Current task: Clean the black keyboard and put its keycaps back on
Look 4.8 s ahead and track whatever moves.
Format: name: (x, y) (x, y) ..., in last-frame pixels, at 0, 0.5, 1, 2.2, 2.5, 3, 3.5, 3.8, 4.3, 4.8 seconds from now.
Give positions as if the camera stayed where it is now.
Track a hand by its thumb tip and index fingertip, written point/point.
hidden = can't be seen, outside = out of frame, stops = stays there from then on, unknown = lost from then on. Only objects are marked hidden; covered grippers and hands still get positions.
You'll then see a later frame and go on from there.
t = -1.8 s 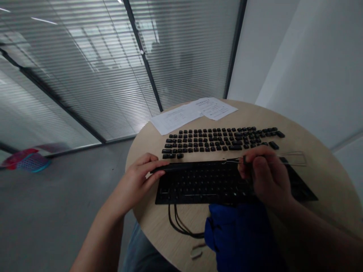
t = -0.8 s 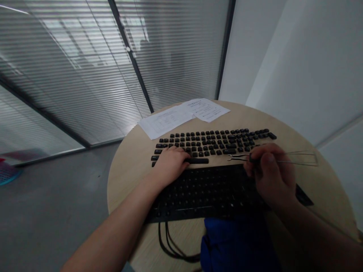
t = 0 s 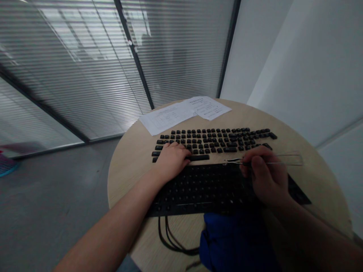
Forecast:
wire keycap puller with black handle: (256, 161) (256, 162) hidden (258, 175) (250, 167) (243, 183) (242, 186) (242, 199) (256, 187) (245, 207)
small black keycap: hidden hidden hidden hidden hidden hidden hidden hidden (222, 201) (213, 192)
left hand: (188, 161)/(190, 157) (188, 157)/(190, 153) (183, 179)/(186, 181) (195, 190)/(185, 190) (198, 190)/(193, 190) (202, 194)/(198, 193) (203, 198)/(199, 196) (203, 196)/(199, 196) (203, 197)/(199, 196) (210, 199)/(213, 195)
right hand: (250, 157)/(245, 163) (251, 158)/(244, 164) (240, 164)/(229, 169) (264, 156)/(242, 167) (255, 158)/(242, 165) (240, 183)/(239, 185) (232, 190)/(233, 193) (229, 208)/(232, 208) (248, 191)/(246, 194) (233, 213)/(232, 208)

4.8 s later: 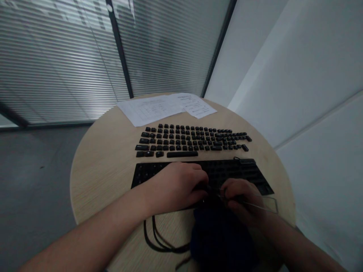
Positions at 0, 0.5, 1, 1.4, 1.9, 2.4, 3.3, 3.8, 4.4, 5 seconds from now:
wire keycap puller with black handle: (238, 199) (241, 185) hidden hidden hidden hidden hidden (269, 173) (242, 181) (239, 182)
small black keycap: (206, 188) (203, 177) (206, 172) (207, 150) (203, 153) stops
left hand: (203, 195)/(205, 191) (200, 183)/(202, 179) (201, 178)/(202, 174) (198, 180)/(196, 158) (198, 178)/(193, 157) (201, 184)/(199, 162) (202, 190)/(202, 173) (202, 193)/(208, 177) (200, 193)/(209, 180) (202, 194)/(209, 181)
right hand: (228, 206)/(226, 202) (240, 179)/(232, 186) (209, 179)/(206, 172) (211, 154)/(210, 150) (205, 156)/(204, 152) (204, 156)/(202, 153) (206, 152)/(203, 147) (274, 155)/(247, 166) (231, 182)/(228, 182) (227, 174)/(229, 185)

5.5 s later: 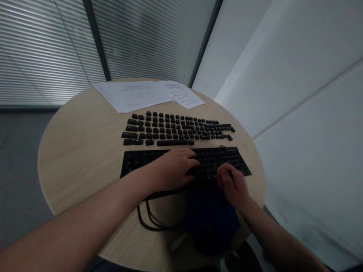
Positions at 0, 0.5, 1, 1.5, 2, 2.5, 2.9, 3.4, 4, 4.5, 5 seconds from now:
wire keycap puller with black handle: (228, 173) (234, 170) (223, 181) (230, 176) hidden hidden hidden hidden hidden (238, 164) (236, 165)
small black keycap: hidden (212, 177) (200, 168) (197, 159) (203, 164) (201, 141) (196, 141) stops
left hand: (192, 178)/(199, 166) (197, 177)/(201, 166) (197, 172)/(197, 169) (194, 161)/(197, 158) (196, 167)/(200, 165) (186, 170)/(187, 164) (186, 172)/(186, 166) (186, 171)/(186, 166) (186, 171)/(187, 165) stops
right hand: (218, 170)/(217, 179) (226, 163)/(223, 172) (214, 178)/(212, 182) (234, 168)/(219, 172) (206, 170)/(203, 166) (203, 144)/(203, 141) (198, 143)/(197, 141) (197, 143)/(196, 140) (213, 127)/(208, 125) (237, 157)/(230, 161) (229, 154)/(231, 167)

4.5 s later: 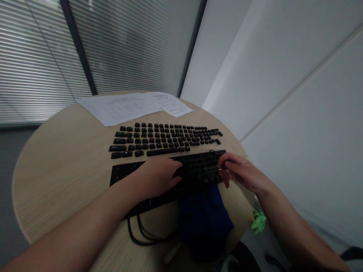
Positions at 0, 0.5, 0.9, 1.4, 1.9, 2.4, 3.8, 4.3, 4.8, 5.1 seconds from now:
wire keycap puller with black handle: (225, 167) (224, 169) (222, 168) (224, 174) (227, 172) (223, 174) hidden hidden hidden hidden
small black keycap: hidden hidden hidden hidden (210, 180) (196, 170) (193, 161) (192, 147) stops
left hand: (179, 178)/(180, 172) (179, 177)/(180, 171) (177, 179)/(181, 171) (177, 178)/(181, 170) (177, 179)/(181, 170) (189, 178)/(194, 172) (185, 168)/(186, 162) (176, 172)/(176, 170) stops
right hand: (223, 161)/(218, 165) (217, 158)/(220, 171) (213, 161)/(218, 172) (217, 167)/(219, 180) (221, 162)/(223, 175) (214, 169)/(213, 181) (197, 163)/(195, 159) (195, 150)/(193, 147) (194, 149)/(193, 147) (197, 145)/(195, 145)

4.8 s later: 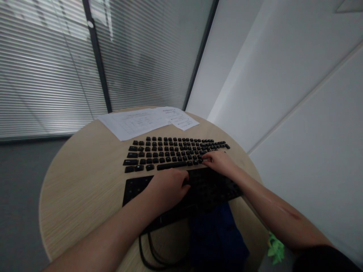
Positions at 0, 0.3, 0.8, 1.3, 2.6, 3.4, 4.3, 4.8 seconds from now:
wire keycap puller with black handle: hidden hidden (246, 176) (238, 182) (245, 185) (236, 206) (226, 209) hidden
small black keycap: hidden hidden hidden hidden (230, 193) (208, 189) (205, 180) (210, 164)
left hand: (186, 186)/(186, 185) (187, 185)/(186, 184) (188, 184)/(187, 183) (187, 184)/(186, 183) (187, 186)/(187, 183) (197, 192)/(208, 191) (193, 187)/(196, 187) (193, 185)/(193, 186)
right hand: (203, 162)/(202, 159) (206, 158)/(204, 158) (242, 167)/(238, 174) (234, 169)/(236, 183) (241, 171)/(243, 185) (227, 200)/(228, 216) (212, 185)/(203, 179) (212, 168)/(210, 164)

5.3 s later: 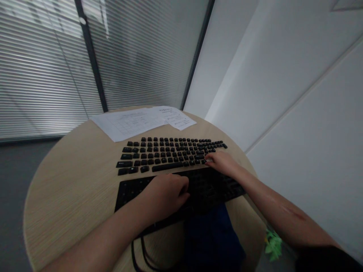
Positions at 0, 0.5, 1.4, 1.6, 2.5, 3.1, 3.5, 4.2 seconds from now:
wire keycap puller with black handle: hidden hidden hidden hidden (250, 180) (241, 189) (250, 189) (237, 187)
left hand: (184, 195)/(181, 197) (184, 194)/(181, 196) (185, 192)/(181, 194) (185, 192)/(181, 193) (180, 208)/(190, 191) (171, 215)/(186, 199) (189, 208)/(196, 188) (189, 210)/(197, 188)
right hand: (207, 163)/(205, 160) (207, 161)/(205, 158) (205, 162)/(203, 162) (208, 158)/(206, 159) (242, 178)/(238, 178) (234, 186)/(231, 186) (244, 186)/(239, 189) (229, 187)/(228, 191)

